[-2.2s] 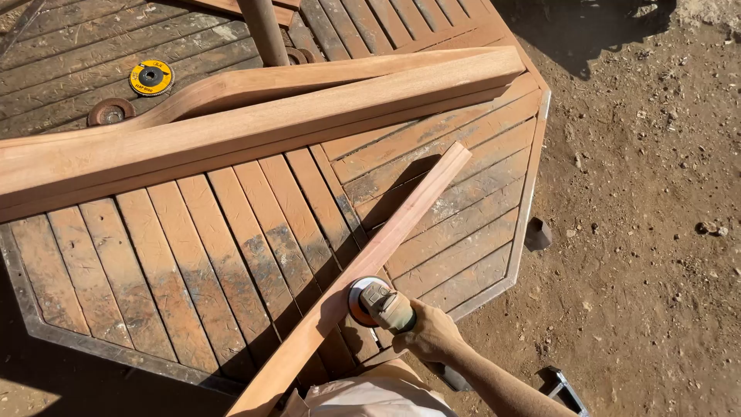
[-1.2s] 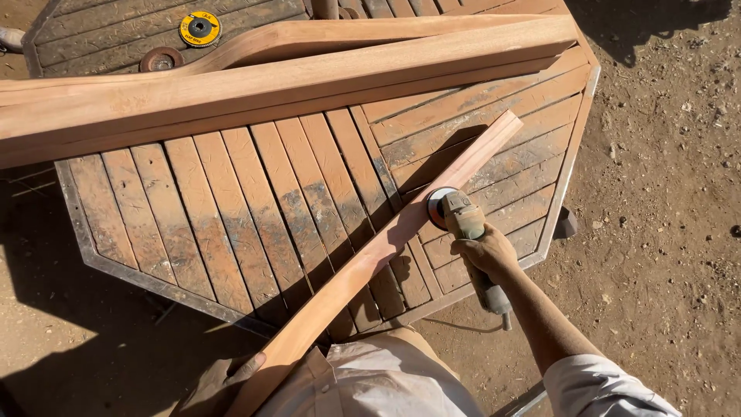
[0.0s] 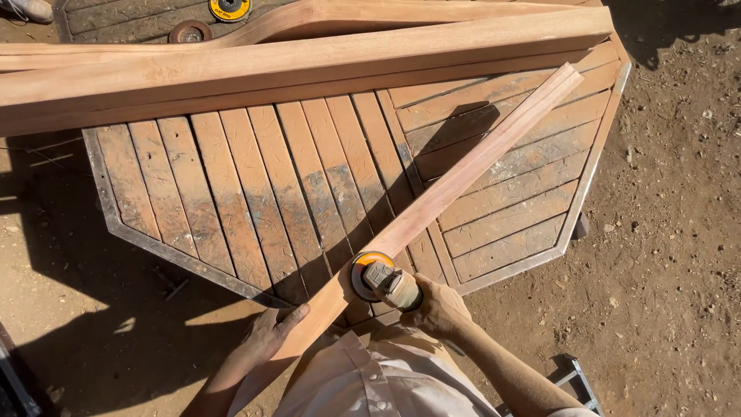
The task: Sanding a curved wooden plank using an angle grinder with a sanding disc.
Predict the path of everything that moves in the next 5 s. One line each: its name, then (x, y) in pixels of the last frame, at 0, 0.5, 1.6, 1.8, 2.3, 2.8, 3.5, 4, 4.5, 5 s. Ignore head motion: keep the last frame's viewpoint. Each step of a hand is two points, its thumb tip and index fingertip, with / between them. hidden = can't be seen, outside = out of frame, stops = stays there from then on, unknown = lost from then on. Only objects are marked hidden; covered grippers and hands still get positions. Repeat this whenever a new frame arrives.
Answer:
curved wooden plank: (361, 269) (369, 258) (429, 214) (422, 225) (415, 230) (412, 232) (412, 228) (419, 227) stops
angle grinder with sanding disc: (409, 297) (417, 263) (530, 285) (531, 285) (526, 229) (487, 232) (484, 234) (507, 222) stops
left hand: (304, 306)/(279, 310) (307, 301)/(285, 322) (431, 193)/(403, 215) (420, 215)/(396, 213) (326, 319)/(297, 295) (320, 322)/(297, 291) (316, 323)/(295, 292) (320, 320)/(297, 292) (319, 321)/(299, 299) (319, 317)/(297, 291)
right hand: (406, 316)/(411, 286) (416, 285)/(416, 254) (504, 292)/(518, 293) (508, 288)/(520, 288) (508, 236)/(517, 230) (482, 252)/(483, 233) (479, 256)/(484, 243) (489, 238)/(493, 233) stops

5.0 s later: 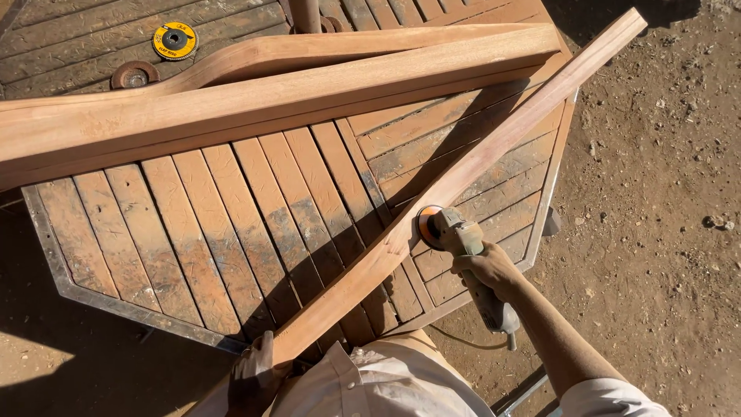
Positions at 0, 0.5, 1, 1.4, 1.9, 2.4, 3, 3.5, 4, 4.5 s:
curved wooden plank: (388, 251) (389, 251) (388, 253) (384, 259) (379, 260) (376, 262) (398, 243) (402, 240) (400, 238) (406, 239)
angle grinder with sanding disc: (472, 258) (473, 255) (470, 249) (470, 277) (466, 281) (427, 314) (443, 283) (473, 269) (465, 283) (435, 325)
left hand: (294, 360)/(270, 334) (294, 363)/(269, 335) (297, 361)/(268, 334) (295, 363)/(266, 334) (297, 362)/(268, 332) (310, 356)/(277, 341) (324, 320)/(319, 289) (302, 353)/(277, 335) (304, 350)/(278, 325) (302, 351)/(280, 323)
right hand: (455, 275)/(460, 269) (457, 271)/(461, 263) (454, 264)/(459, 257) (454, 292)/(460, 279) (454, 295)/(457, 282) (421, 338)/(428, 318) (432, 305)/(443, 281) (451, 284)/(462, 275) (445, 304)/(455, 286) (421, 349)/(429, 319)

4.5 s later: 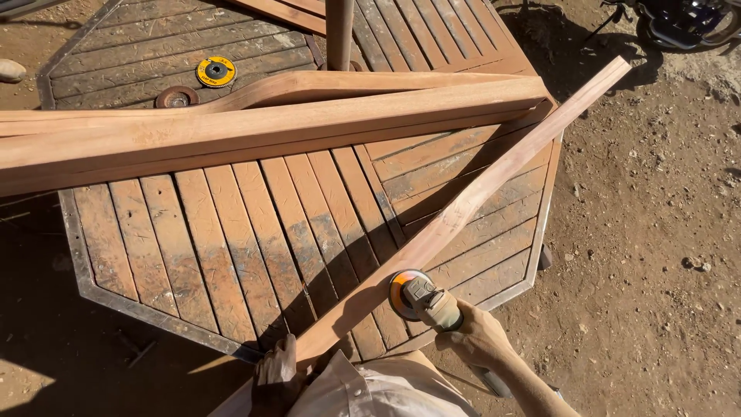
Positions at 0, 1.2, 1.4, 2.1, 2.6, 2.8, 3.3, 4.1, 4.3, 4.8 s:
angle grinder with sanding disc: (452, 323) (446, 301) (463, 273) (458, 274) (394, 334) (368, 352) (383, 328) (368, 369) (347, 394) (390, 363)
left hand: (311, 364)/(289, 335) (291, 364)/(290, 338) (314, 364)/(290, 338) (299, 379)/(273, 351) outside/(235, 398) (263, 413)/(235, 385) (257, 413)/(241, 387) (243, 402)/(245, 381) (239, 404)/(242, 388) (258, 409)/(240, 378)
right hand: (441, 344)/(445, 319) (440, 325)/(441, 300) (451, 295)/(459, 280) (449, 295)/(460, 277) (390, 346)/(400, 323) (364, 369)/(375, 340) (368, 351)/(387, 323) (347, 391)/(372, 364) outside/(358, 391) (378, 386)/(393, 357)

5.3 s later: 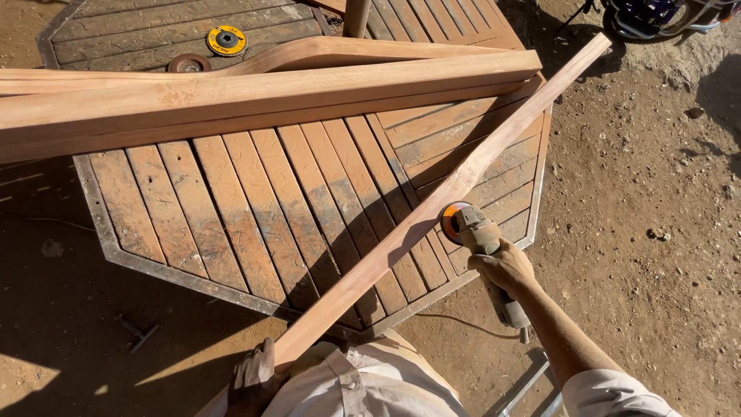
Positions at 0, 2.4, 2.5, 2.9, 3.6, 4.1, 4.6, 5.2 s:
curved wooden plank: (428, 213) hidden (446, 203) (474, 170) stops
angle grinder with sanding disc: (489, 255) (495, 251) (498, 257) (506, 245) (389, 304) (446, 243) (445, 239) (381, 316)
right hand: (469, 268)/(484, 262) (476, 257)/(488, 253) (477, 262)/(486, 259) (484, 249)/(496, 248) (387, 318)/(394, 291) (432, 262)/(448, 242) (433, 256)/(445, 242) (379, 331)/(387, 305)

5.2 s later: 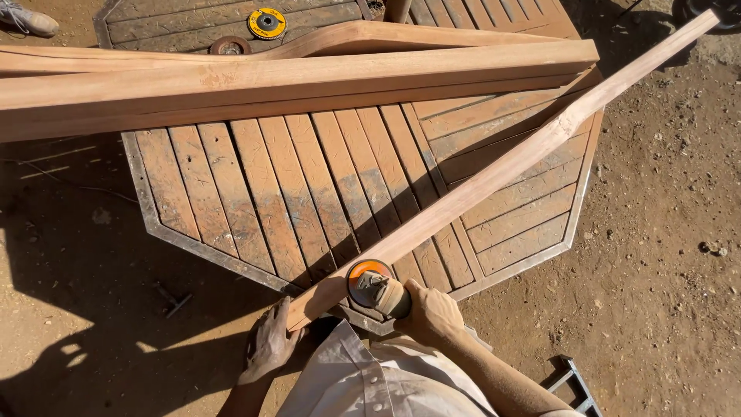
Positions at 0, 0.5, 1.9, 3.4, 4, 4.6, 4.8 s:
curved wooden plank: (508, 167) (508, 167) (508, 168) (470, 192) (464, 203) (454, 215) (458, 215)
angle grinder with sanding disc: (404, 306) (471, 263) (493, 239) (409, 283) (382, 296) (347, 330) (407, 303)
left hand: (304, 329)/(288, 295) (307, 329)/(287, 296) (309, 329)/(290, 296) (229, 310)/(251, 305) (219, 306)/(266, 301) (231, 308)/(261, 298) (222, 325)/(267, 305)
right hand: (401, 321)/(411, 296) (455, 280)/(467, 263) (477, 256)/(491, 243) (399, 309)/(406, 278) (374, 322)/(387, 295) (349, 353)/(353, 320) (401, 329)/(406, 293)

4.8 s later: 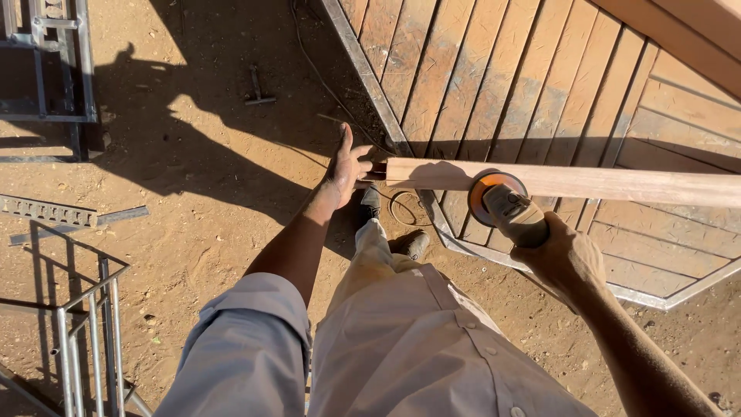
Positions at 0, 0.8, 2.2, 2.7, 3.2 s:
curved wooden plank: (671, 189) (691, 188) (721, 182) outside outside
angle grinder with sanding disc: (531, 233) (604, 237) (514, 229) (601, 238) (619, 233)
left hand: (342, 127)/(372, 144) (392, 176)/(393, 146) (351, 194)/(355, 161) (324, 217)/(324, 194) (349, 160)/(359, 161)
right hand: (509, 251)/(533, 225) (574, 254)/(595, 241) (488, 236)/(516, 229) (567, 242)/(595, 241) (584, 242)/(613, 238)

